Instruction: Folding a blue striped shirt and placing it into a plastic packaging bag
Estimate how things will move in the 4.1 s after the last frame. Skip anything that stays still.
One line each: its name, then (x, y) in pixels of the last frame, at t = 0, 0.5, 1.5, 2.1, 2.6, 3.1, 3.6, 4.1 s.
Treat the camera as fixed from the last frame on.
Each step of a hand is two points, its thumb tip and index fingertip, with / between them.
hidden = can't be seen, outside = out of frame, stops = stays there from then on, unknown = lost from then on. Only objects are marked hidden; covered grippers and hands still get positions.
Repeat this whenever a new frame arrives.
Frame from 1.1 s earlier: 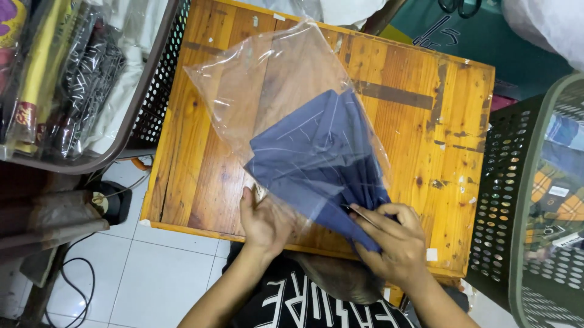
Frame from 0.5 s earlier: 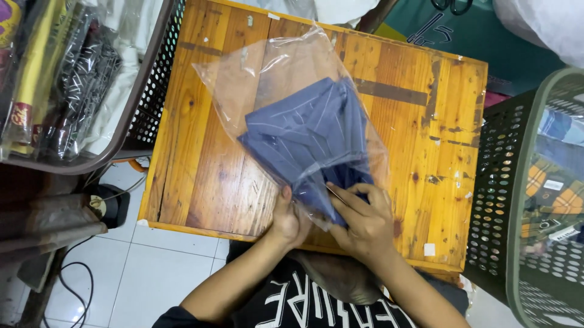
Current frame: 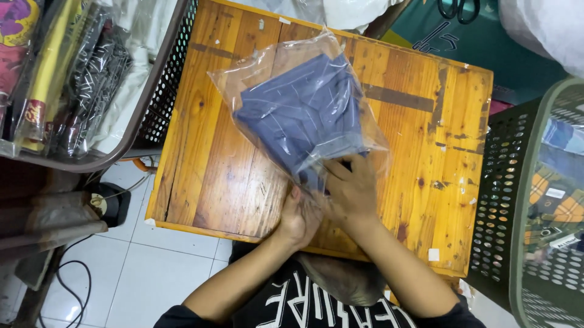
folded blue striped shirt: (301, 117) (284, 86) (303, 106) (303, 110) (301, 110) (306, 109) (310, 112) (308, 117)
clear plastic packaging bag: (299, 111) (293, 98) (311, 116) (308, 117) (307, 120) (316, 120) (326, 125) (324, 130)
left hand: (293, 182)/(323, 174) (291, 179)/(319, 178) (296, 184)/(317, 183) (309, 222)/(312, 230) (298, 237)/(295, 255) (359, 207)/(360, 210) (387, 210)/(386, 213) (388, 217)/(387, 222)
right hand: (305, 185)/(316, 172) (300, 136)/(312, 147) (318, 183)/(321, 134) (302, 205)/(288, 172) (314, 207)/(295, 177) (341, 165)/(361, 138) (324, 143)/(356, 101) (321, 167)/(341, 122)

